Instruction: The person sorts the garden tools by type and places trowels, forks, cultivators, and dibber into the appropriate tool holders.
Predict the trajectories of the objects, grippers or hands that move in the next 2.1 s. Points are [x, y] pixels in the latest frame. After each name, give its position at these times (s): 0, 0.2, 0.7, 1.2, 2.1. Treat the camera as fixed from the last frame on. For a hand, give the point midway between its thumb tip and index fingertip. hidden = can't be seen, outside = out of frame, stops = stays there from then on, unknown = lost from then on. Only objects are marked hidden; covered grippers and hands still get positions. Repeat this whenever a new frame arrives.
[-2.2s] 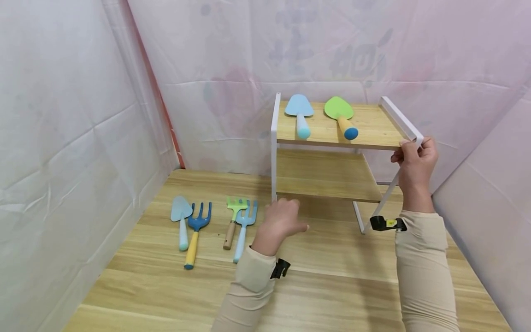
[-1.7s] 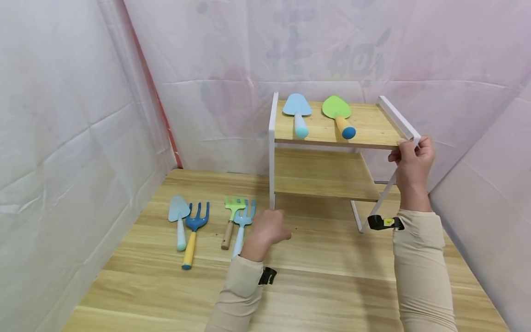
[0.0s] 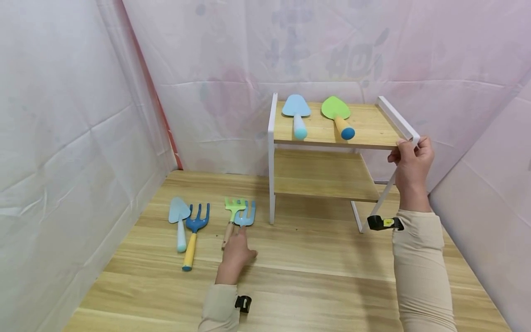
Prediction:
left hand: [254, 242] [250, 244] [245, 253] [243, 238] [241, 229]

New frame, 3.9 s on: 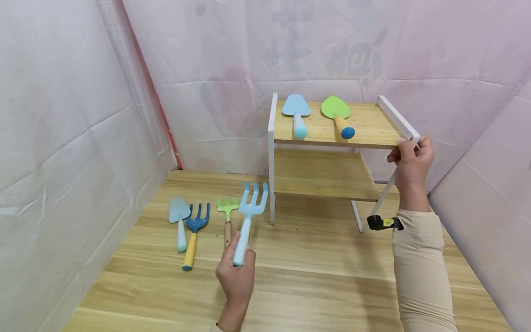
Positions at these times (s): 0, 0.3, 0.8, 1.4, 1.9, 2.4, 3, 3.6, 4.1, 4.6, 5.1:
light blue garden fork: [247, 222] [252, 222] [266, 225] [277, 222] [282, 212] [285, 200] [284, 189] [286, 179] [286, 174] [285, 171] [287, 169]
left hand: [247, 244] [252, 244] [267, 247] [278, 245] [284, 232] [288, 218] [287, 204] [291, 192] [291, 186] [292, 180] [293, 178]

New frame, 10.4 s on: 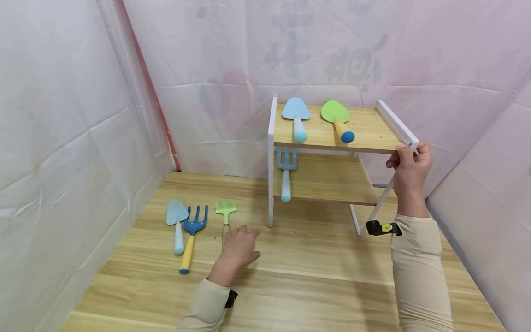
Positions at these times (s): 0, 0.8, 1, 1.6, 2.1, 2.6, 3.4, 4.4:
green hand rake with wooden handle: [226, 225] [226, 225] [226, 225] [226, 226] [227, 225] [226, 222] [223, 213] [225, 213]
left hand: [264, 247] [238, 236] [232, 231] [229, 236] [234, 245] [229, 234] [223, 224] [224, 229]

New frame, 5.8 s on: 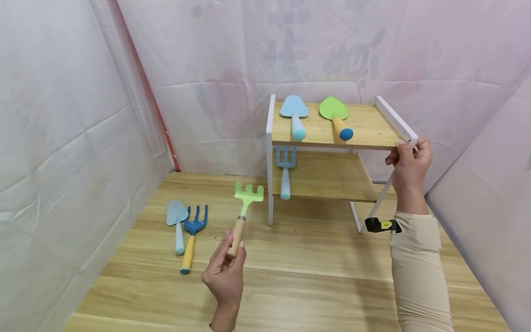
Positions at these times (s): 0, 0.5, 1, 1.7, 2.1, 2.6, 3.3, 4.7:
green hand rake with wooden handle: [241, 219] [255, 217] [268, 213] [283, 210] [291, 204] [299, 197] [306, 186] [315, 174]
left hand: [241, 244] [255, 240] [270, 236] [284, 231] [292, 223] [300, 214] [307, 201] [322, 185]

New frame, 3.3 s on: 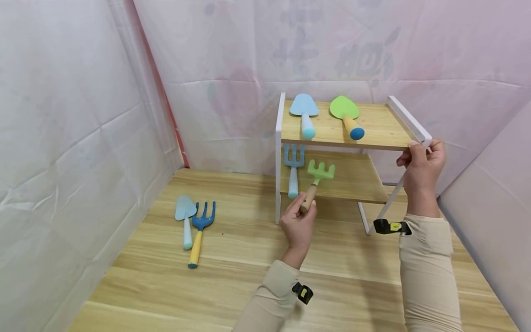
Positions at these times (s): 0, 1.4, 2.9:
green hand rake with wooden handle: [314, 185] [324, 174] [328, 174]
left hand: [315, 200] [330, 184] [344, 193]

